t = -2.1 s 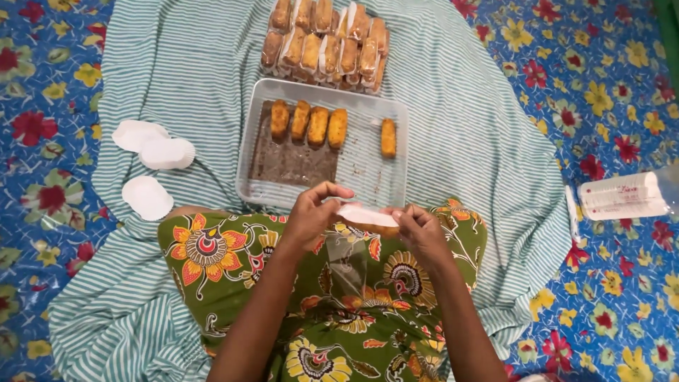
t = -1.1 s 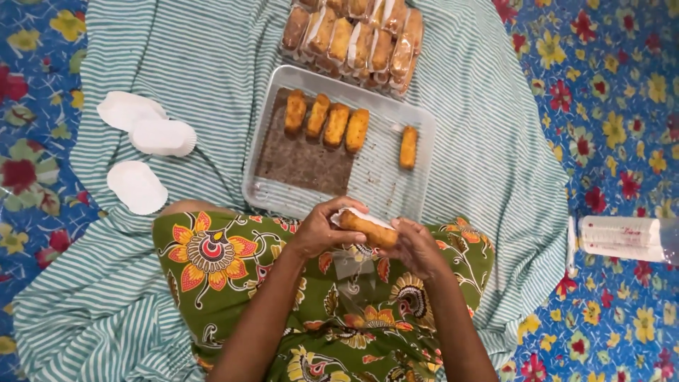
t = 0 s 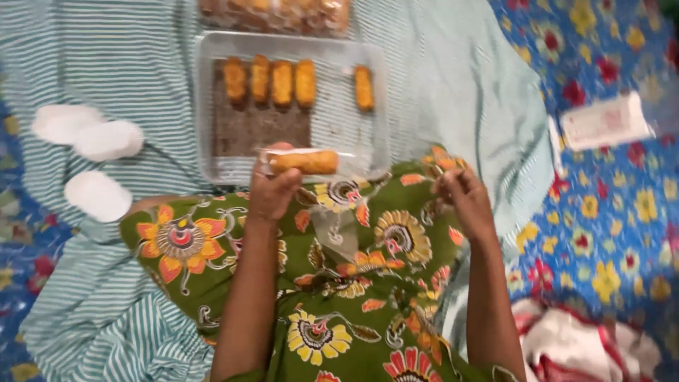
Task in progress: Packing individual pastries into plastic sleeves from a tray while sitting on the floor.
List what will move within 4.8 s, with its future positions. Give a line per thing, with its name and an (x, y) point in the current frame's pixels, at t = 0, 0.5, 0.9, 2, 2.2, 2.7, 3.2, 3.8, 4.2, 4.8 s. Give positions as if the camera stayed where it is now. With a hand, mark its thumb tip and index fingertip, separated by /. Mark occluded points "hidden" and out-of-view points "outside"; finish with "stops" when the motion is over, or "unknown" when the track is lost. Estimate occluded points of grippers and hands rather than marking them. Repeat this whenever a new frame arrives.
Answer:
golden pastry with white liner in clear sleeve: (303, 162) (272, 151) (271, 153) (278, 157) (280, 160) (286, 163) (286, 164) (289, 164) (290, 170) (307, 171)
empty clear plastic sleeve: (336, 230) (336, 230) (336, 232) (442, 131) (443, 114) (419, 120) stops
empty clear plastic sleeve: hidden hidden hidden hidden hidden hidden hidden (474, 225) (509, 155) (458, 129)
left hand: (299, 172)/(286, 147) (262, 162)/(249, 140) (261, 163)/(249, 140) (271, 167)/(259, 145) (273, 169)/(260, 147) (279, 171)/(266, 149) (280, 172)/(268, 150) (281, 172)/(270, 153) (283, 178)/(273, 157) (298, 179)/(293, 161)
right hand: (446, 173)/(442, 181) (384, 225)/(389, 215) (344, 228)/(348, 204) (457, 135)/(475, 123) (458, 111)/(479, 99) (441, 96)/(445, 83) (472, 202)/(478, 176) (491, 207)/(497, 205) (521, 173)/(525, 171) (476, 139)/(484, 146)

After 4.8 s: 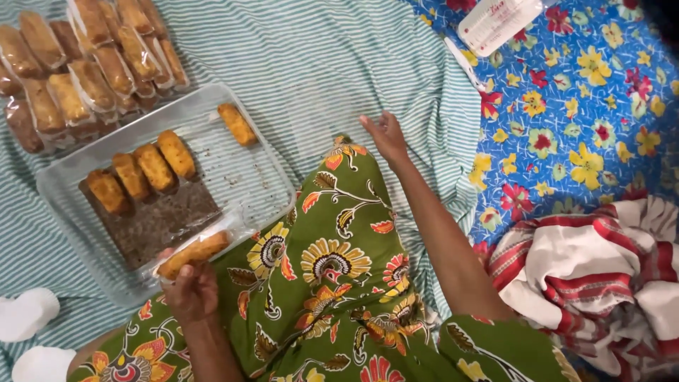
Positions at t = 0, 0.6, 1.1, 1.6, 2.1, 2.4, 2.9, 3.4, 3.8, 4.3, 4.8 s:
golden pastry with white liner in clear sleeve: (194, 255) (193, 252) (191, 252) (199, 253) (215, 249) (217, 265) (205, 277) (215, 247) (216, 200) (245, 207) (255, 213)
left hand: (189, 268)/(172, 256) (187, 265)/(171, 253) (185, 264)/(169, 250) (198, 264)/(178, 256) (213, 260)/(194, 240) (220, 275)/(195, 248) (210, 274)/(198, 248) (182, 249)/(181, 237) (174, 270)/(153, 257) (208, 315)/(202, 306) (217, 289)/(215, 288)
right hand: (361, 117)/(383, 111) (403, 241)/(403, 211) (422, 249)/(433, 225) (386, 227)/(394, 207) (291, 225)/(283, 201) (184, 261)/(173, 235) (167, 314)/(187, 267) (223, 266)/(223, 244) (211, 199)/(201, 202) (252, 197)/(222, 190) (270, 202)/(237, 194)

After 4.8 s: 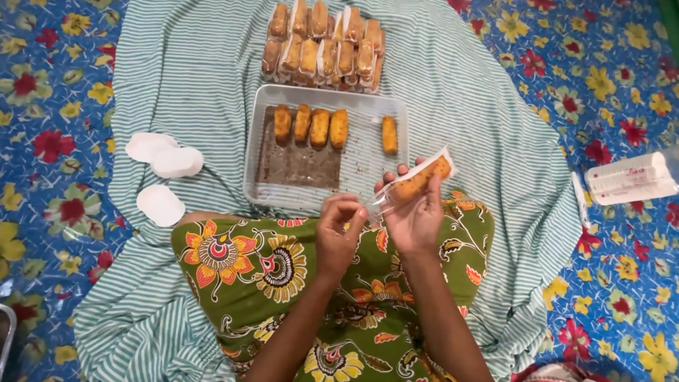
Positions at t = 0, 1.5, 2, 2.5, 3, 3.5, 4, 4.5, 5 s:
golden pastry with white liner in clear sleeve: (420, 179) (416, 167) (428, 182) (433, 180) (418, 169) (413, 163) (425, 174) (431, 189) (425, 187)
left hand: (365, 211)/(362, 209) (394, 231)/(386, 188) (406, 244)/(396, 201) (407, 240)/(400, 199) (395, 214)/(395, 187) (387, 205)/(388, 182) (382, 217)/(376, 218) (395, 222)/(388, 204) (393, 211)/(393, 210)
right hand: (437, 178)/(419, 160) (391, 176)/(399, 163) (402, 193)/(413, 171) (408, 186)/(408, 173) (394, 181)/(395, 169) (386, 194)/(398, 164) (395, 202)/(409, 176) (397, 216)/(415, 187) (389, 215)/(407, 189)

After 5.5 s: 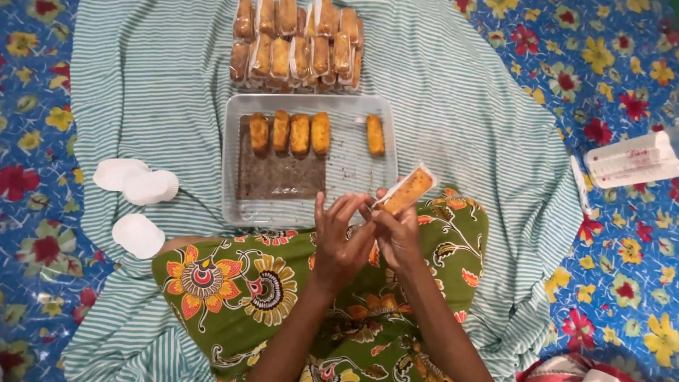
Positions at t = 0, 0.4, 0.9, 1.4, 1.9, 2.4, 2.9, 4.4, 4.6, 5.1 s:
golden pastry with white liner in clear sleeve: (407, 192) (407, 184) (413, 197) (414, 215) (388, 229) (354, 244) (351, 230) (413, 202) (406, 199) (394, 195)
left hand: (376, 224)/(377, 222) (365, 218)/(356, 207) (369, 234)/(360, 245) (371, 255)/(369, 253) (347, 244)/(342, 230) (344, 213)/(332, 195) (343, 211)/(328, 193) (381, 239)/(378, 237) (377, 231)/(373, 229) (368, 223)/(358, 217)
right hand: (372, 214)/(392, 188) (375, 210)/(390, 183) (378, 222)/(394, 189) (379, 247)/(397, 208) (371, 271)/(372, 219) (353, 288)/(332, 243) (350, 270)/(337, 227) (381, 229)/(393, 199) (380, 230)/(392, 200) (372, 228)/(381, 186)

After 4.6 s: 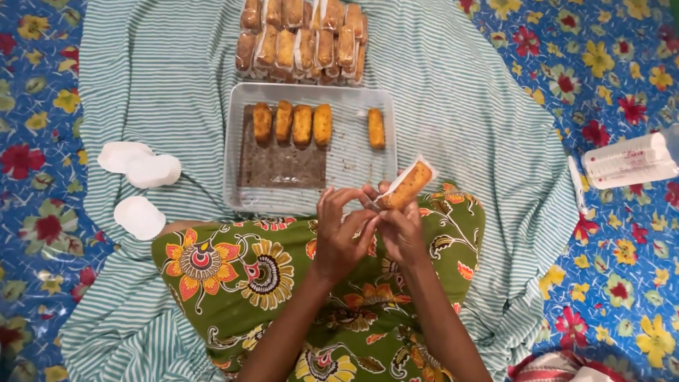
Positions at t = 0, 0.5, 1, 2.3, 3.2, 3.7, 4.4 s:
golden pastry with white liner in clear sleeve: (406, 186) (394, 182) (386, 184) (373, 219) (349, 205) (336, 206) (336, 226)
left hand: (377, 216)/(372, 214) (368, 209)/(359, 202) (359, 212)/(358, 205) (359, 234)/(357, 235) (327, 187)/(328, 182) (335, 198)/(332, 176) (323, 191)/(326, 192)
right hand: (379, 215)/(392, 187) (372, 214)/(381, 173) (378, 206)/(368, 178) (370, 221)/(357, 206) (342, 209)/(345, 194) (328, 235)/(329, 203) (332, 264)/(336, 235)

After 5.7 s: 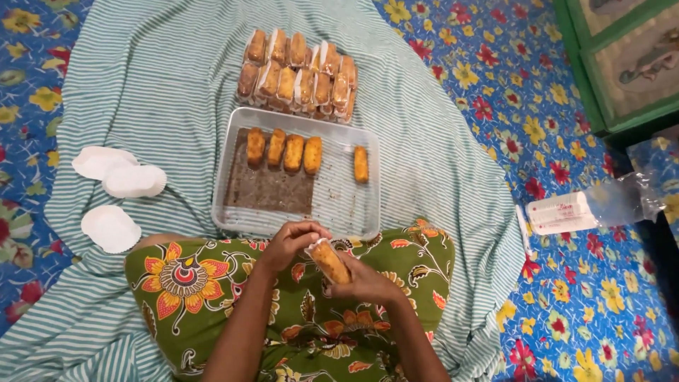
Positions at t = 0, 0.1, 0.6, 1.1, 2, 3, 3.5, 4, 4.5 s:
golden pastry with white liner in clear sleeve: (330, 262) (330, 262) (327, 255) (327, 256) (327, 262) (333, 240) (329, 234) (334, 232) (334, 241)
left hand: (320, 236)/(329, 237) (321, 236)/(330, 236) (320, 227)/(321, 230) (302, 206)/(307, 210) (321, 234)/(321, 240) (314, 222)/(316, 211) (312, 213)/(313, 212) (323, 226)/(323, 207) (326, 236)/(324, 219)
right hand: (328, 298)/(326, 268) (331, 298)/(325, 261) (330, 292)/(321, 254) (328, 293)/(320, 254) (326, 299)/(323, 253) (324, 271)/(324, 240) (320, 265)/(323, 233) (325, 263)/(327, 230) (329, 274)/(329, 238)

